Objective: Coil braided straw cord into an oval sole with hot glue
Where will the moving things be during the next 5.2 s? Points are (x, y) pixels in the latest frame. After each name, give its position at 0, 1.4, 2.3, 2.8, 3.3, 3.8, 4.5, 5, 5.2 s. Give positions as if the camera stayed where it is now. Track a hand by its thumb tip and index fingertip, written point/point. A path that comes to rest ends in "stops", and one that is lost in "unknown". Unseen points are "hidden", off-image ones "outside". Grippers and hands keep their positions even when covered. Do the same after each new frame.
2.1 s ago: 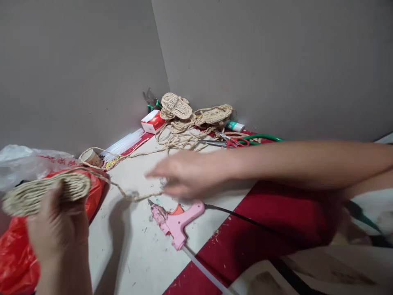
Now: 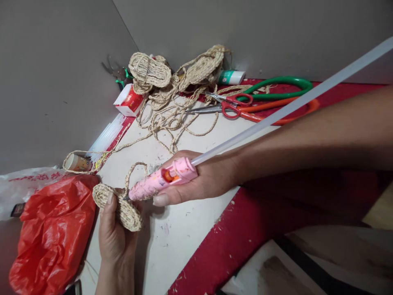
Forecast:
pink hot glue gun: (163, 179) (165, 180) (166, 185) (167, 187) (168, 190) (168, 192) (172, 198) (168, 191) (167, 190)
left hand: (112, 193)/(113, 188) (110, 192)/(114, 191) (106, 193)/(113, 192) (105, 193)/(112, 192) (105, 192)/(113, 192) (107, 191)/(112, 195) (110, 188)/(117, 197) (109, 191)/(113, 190) (110, 191)/(114, 188)
right hand: (159, 204)/(134, 198) (160, 206)/(141, 212) (163, 213)/(136, 206) (164, 215)/(140, 212) (165, 219)/(142, 215) (167, 221)/(148, 221) (172, 227)/(198, 202) (167, 219)/(193, 199) (167, 217)/(192, 203)

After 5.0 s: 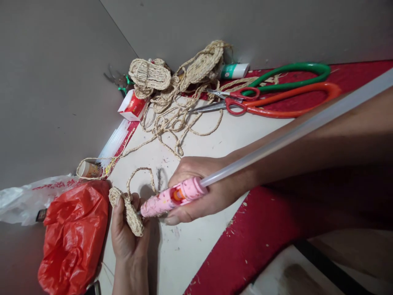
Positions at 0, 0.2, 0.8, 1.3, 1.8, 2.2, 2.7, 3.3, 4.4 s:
coiled straw sole with trailing cord: (127, 211) (127, 212) (81, 229) outside outside outside (36, 281) (41, 278) (35, 284)
pink hot glue gun: (174, 197) (173, 195) (195, 226) (179, 251) stops
left hand: (119, 196)/(123, 195) (120, 196)/(123, 194) (75, 217)/(82, 218) (23, 273)/(27, 272) (5, 290)/(16, 290) (12, 280)/(29, 277) (22, 262)/(38, 256) (26, 259)/(44, 246) (23, 264)/(48, 254)
right hand: (173, 225)/(200, 204) (173, 223)/(199, 208) (203, 231)/(196, 216) (86, 260)/(46, 250) (68, 281)/(55, 291) (73, 277)/(69, 281) (81, 275)/(75, 278) (82, 269)/(68, 269) (99, 259)/(91, 255)

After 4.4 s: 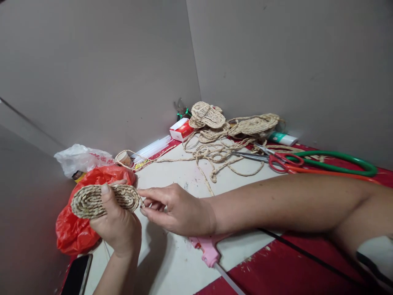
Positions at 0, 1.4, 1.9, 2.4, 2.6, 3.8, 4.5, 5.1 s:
coiled straw sole with trailing cord: (106, 201) (138, 204) (142, 205) (140, 208) (142, 211) (142, 212) (138, 212) (141, 198)
left hand: (108, 185)/(115, 189) (113, 181)/(125, 178) (128, 182)/(130, 187) (127, 183)/(130, 185) (128, 183)/(133, 184) (127, 188)/(141, 185) (120, 188)/(135, 185) (140, 181)/(136, 177)
right hand: (146, 212)/(137, 207) (150, 175)/(133, 179) (152, 177)/(136, 181) (149, 181)/(136, 182) (149, 184)/(134, 182) (146, 184)/(138, 189) (143, 189)/(130, 186) (146, 182)/(141, 178)

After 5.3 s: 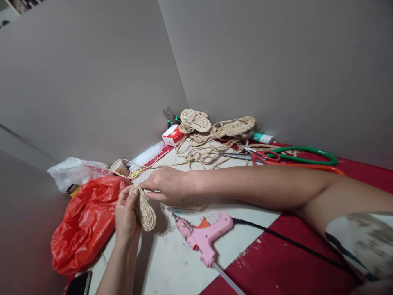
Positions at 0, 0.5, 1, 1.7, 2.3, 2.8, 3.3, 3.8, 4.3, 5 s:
coiled straw sole with trailing cord: (143, 209) (144, 207) (143, 206) (162, 213) (171, 215) (170, 215) (172, 217) (172, 217) (172, 216) (171, 214)
pink hot glue gun: (203, 237) (200, 240) (196, 226) (187, 185) hidden hidden (196, 185) (195, 187) (196, 184) (197, 181)
left hand: (139, 189)/(134, 187) (138, 191)/(134, 191) (139, 191)/(135, 190) (161, 196)/(154, 191) (168, 202)/(159, 195) (169, 204)/(161, 197) (171, 206)/(163, 197) (172, 208)/(164, 197) (169, 207)/(164, 196) (165, 203)/(158, 195)
right hand: (147, 197)/(141, 191) (222, 242)/(204, 233) (217, 233)/(189, 215) (176, 200)/(177, 207) unknown

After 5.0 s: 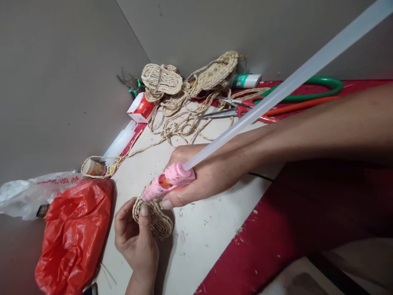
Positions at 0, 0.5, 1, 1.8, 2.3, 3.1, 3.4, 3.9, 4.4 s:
coiled straw sole with trailing cord: (154, 218) (150, 219) (147, 223) (144, 222) (152, 217) stops
left hand: (144, 208)/(132, 202) (137, 207)/(128, 201) (132, 205)/(126, 199) (130, 204)/(126, 197) (135, 205)/(118, 193) (237, 252)/(239, 216) (221, 239)/(229, 207) (224, 239)/(234, 214) (222, 239)/(231, 215)
right hand: (169, 199)/(192, 203) (167, 200)/(191, 184) (168, 199)/(184, 203) (171, 201)/(193, 198) (170, 200)/(184, 187) (175, 190)/(176, 181) (172, 185)/(176, 177) stops

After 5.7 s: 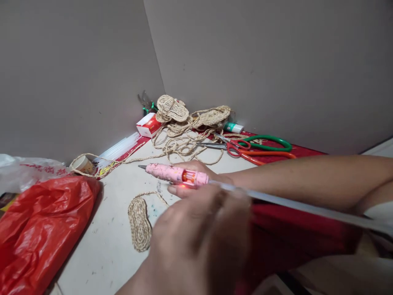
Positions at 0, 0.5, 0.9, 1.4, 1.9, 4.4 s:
coiled straw sole with trailing cord: (139, 223) (140, 222) (154, 212) (154, 212) (154, 212) (128, 245)
pink hot glue gun: hidden (178, 167) (172, 177) (175, 189) (173, 178) hidden
left hand: (216, 214)/(235, 192) (140, 209)/(127, 205) (176, 235)/(185, 224) (242, 228)/(254, 199) (202, 226)/(208, 196) (132, 239)/(122, 233)

